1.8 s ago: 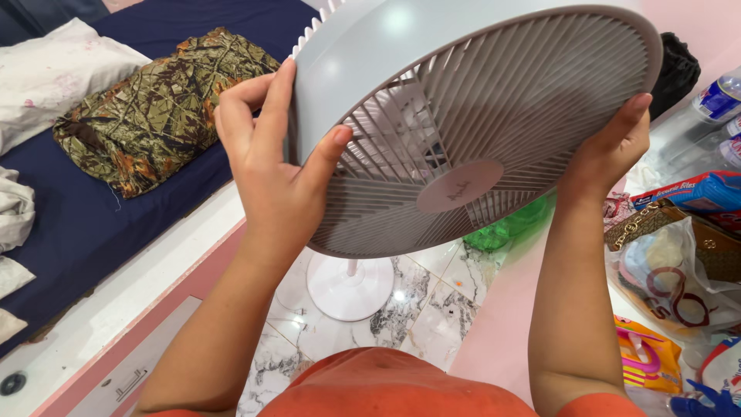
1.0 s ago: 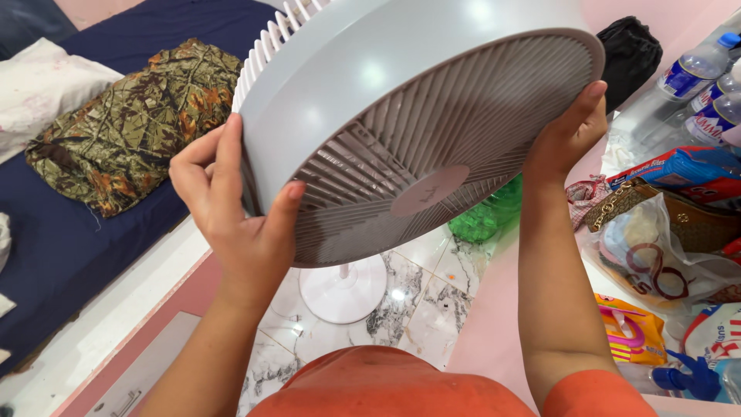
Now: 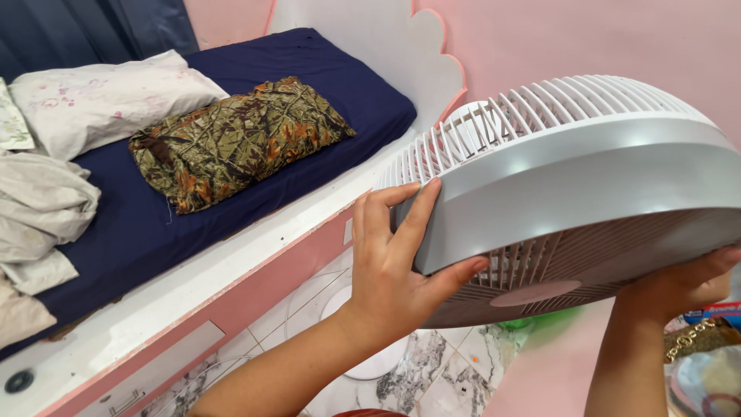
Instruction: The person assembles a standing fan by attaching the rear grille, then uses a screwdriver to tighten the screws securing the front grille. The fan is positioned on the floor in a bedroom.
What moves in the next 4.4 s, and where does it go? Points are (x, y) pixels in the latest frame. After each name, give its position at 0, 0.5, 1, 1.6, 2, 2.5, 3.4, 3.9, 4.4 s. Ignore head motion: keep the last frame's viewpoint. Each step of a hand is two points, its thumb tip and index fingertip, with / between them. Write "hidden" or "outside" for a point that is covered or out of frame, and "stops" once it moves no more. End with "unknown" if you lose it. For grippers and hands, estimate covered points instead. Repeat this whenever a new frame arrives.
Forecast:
gray front fan grille: (567, 226) (574, 226) (573, 223) (560, 215) (547, 217) (538, 219) (537, 218) (538, 219) (536, 212)
white standing fan: (480, 130) (487, 127) (485, 126) (403, 319) (422, 322) (431, 329) (430, 329) (429, 326) (424, 324)
left hand: (481, 264)/(433, 184) (469, 251)/(422, 180) (483, 239)/(442, 163) (457, 225)/(427, 150) (454, 220)/(420, 153) (451, 212)/(412, 149) (451, 215)/(410, 151) (451, 221)/(407, 157) (430, 240)/(382, 176)
right hand: (734, 260)/(703, 208) outside/(728, 207) outside/(721, 208) (735, 261)/(704, 226) (687, 285)/(651, 240) (606, 301)/(555, 253) (604, 297)/(548, 258) (615, 290)/(556, 251) (618, 288)/(559, 253)

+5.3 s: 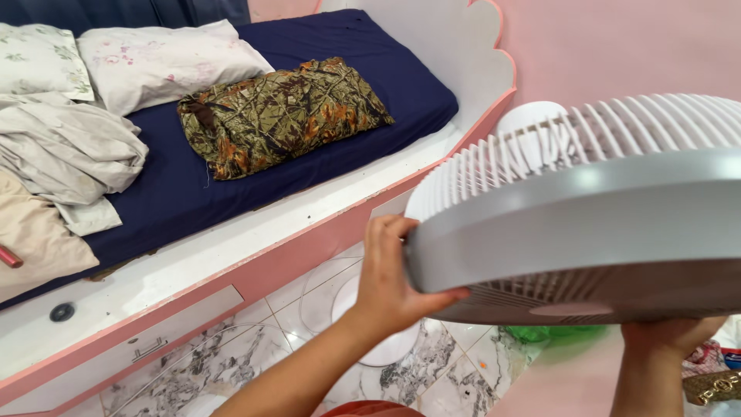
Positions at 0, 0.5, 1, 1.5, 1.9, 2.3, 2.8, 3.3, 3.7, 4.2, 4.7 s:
gray front fan grille: (579, 243) (579, 260) (605, 229) (596, 268) (598, 277) (568, 250) (519, 220) (516, 223) (522, 227) (579, 244) (565, 251)
white standing fan: (538, 148) (531, 181) (534, 151) (634, 131) (638, 129) (469, 350) (424, 328) (433, 334) (432, 333) (528, 133) (505, 165)
left hand: (464, 295)/(414, 224) (458, 308)/(434, 194) (495, 291)/(487, 136) (602, 271)/(620, 128) (597, 244)/(633, 123) (441, 278)/(414, 175) (423, 309)/(418, 291) (418, 308)/(415, 288) (421, 312)/(420, 294) (397, 290)/(383, 203) (455, 191)/(513, 124)
right hand: (729, 282)/(703, 232) outside/(736, 307) (663, 310)/outside outside outside outside (621, 293)/(600, 265) (626, 294)/(610, 269) (621, 290)/(605, 266) (737, 368)/outside (557, 285)/(659, 300)

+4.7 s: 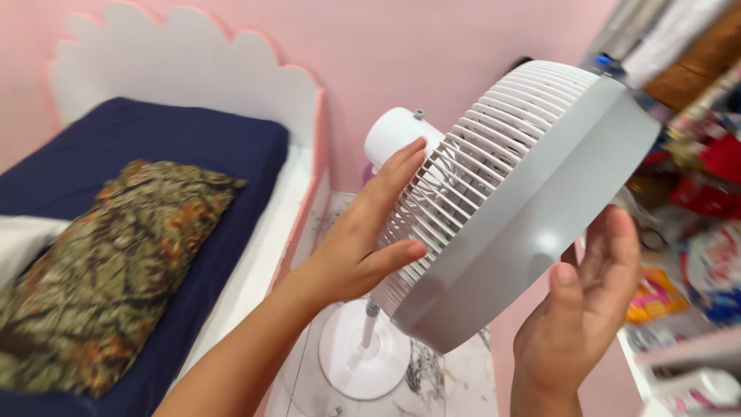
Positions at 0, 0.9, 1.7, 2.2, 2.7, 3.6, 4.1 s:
gray front fan grille: (533, 226) (587, 221) (609, 223) (625, 201) (621, 196) (623, 189) (614, 129)
white standing fan: (440, 191) (418, 191) (434, 182) (447, 178) (450, 176) (450, 174) (462, 174)
left hand: (428, 249)/(420, 153) (452, 189)/(495, 103) (474, 188)/(560, 111) (471, 178)/(536, 119) (488, 182)/(540, 119) (485, 177)/(541, 112) (569, 58)/(606, 67)
right hand: (562, 263)/(614, 217) (520, 262)/(650, 227) (545, 258)/(641, 255) (549, 246)/(607, 244) (555, 227)/(612, 227) (556, 220)/(611, 232) (560, 224)/(621, 243)

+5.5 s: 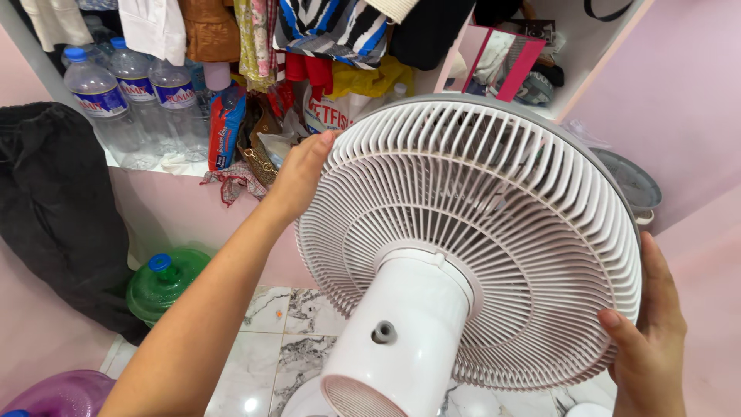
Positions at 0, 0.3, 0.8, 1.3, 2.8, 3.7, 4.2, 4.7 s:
gray front fan grille: (509, 110) (492, 105) (491, 101) (493, 103) (488, 102) (481, 99) (482, 97) (495, 99)
left hand: (327, 134)/(346, 136) (334, 143)/(338, 137) (337, 146)/(337, 135) (337, 147)/(338, 139) (325, 143)/(334, 137) (337, 148)/(330, 137) (333, 147)/(330, 137) (324, 144)/(327, 137)
right hand: (595, 300)/(643, 240) (597, 292)/(640, 234) (609, 289)/(632, 229) (609, 290)/(632, 228) (594, 285)/(629, 226) (612, 291)/(626, 238) (612, 291)/(629, 237) (597, 286)/(633, 228)

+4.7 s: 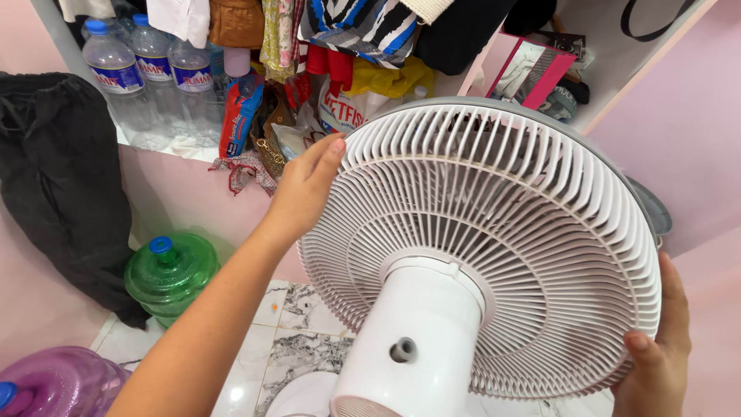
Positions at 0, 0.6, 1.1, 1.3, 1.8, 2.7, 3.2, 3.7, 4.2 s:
gray front fan grille: (521, 111) (581, 132) (579, 189) (603, 201) (585, 206) (611, 234) (618, 197) (627, 191) (635, 188)
white standing fan: (431, 290) (418, 295) (409, 318) (427, 348) (433, 361) (465, 371) (414, 325) stops
left hand: (337, 146)/(340, 139) (390, 154)/(359, 107) (519, 234)/(501, 125) (588, 327)/(603, 187) (625, 380)/(659, 234) (639, 369)/(678, 232) outside (494, 258)/(457, 252) (482, 252)/(490, 245)
right hand: (619, 319)/(659, 258) (699, 348)/(663, 266) (678, 320)/(597, 257) (684, 315)/(611, 245) (628, 229)/(611, 236) (692, 199)/(674, 213) outside outside outside

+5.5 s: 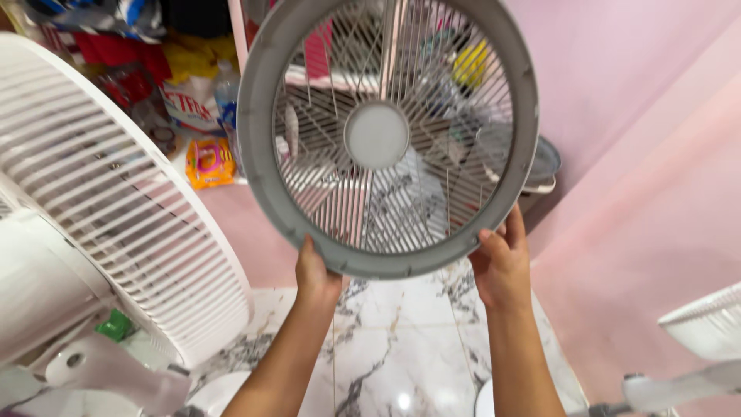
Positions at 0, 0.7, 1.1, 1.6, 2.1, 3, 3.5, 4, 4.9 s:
gray front fan grille: (380, 133) (390, 153) (406, 163) (360, 185) (327, 217) (338, 256) (337, 250) (357, 251) (329, 211)
left hand: (306, 237)/(322, 228) (302, 237)/(316, 235) (318, 242)/(322, 241) (404, 295)/(374, 252) (419, 277)/(405, 276) (368, 361)/(354, 308) (279, 409)/(282, 370) (130, 288)/(90, 231) (245, 84)/(245, 80)
right hand: (483, 233)/(499, 191) (498, 252)/(501, 226) (509, 261)/(512, 230) (467, 187)/(468, 165) (401, 194)/(414, 158) (350, 218)/(349, 201) (330, 211)/(331, 185) (325, 190)/(326, 163) (286, 153)/(294, 125)

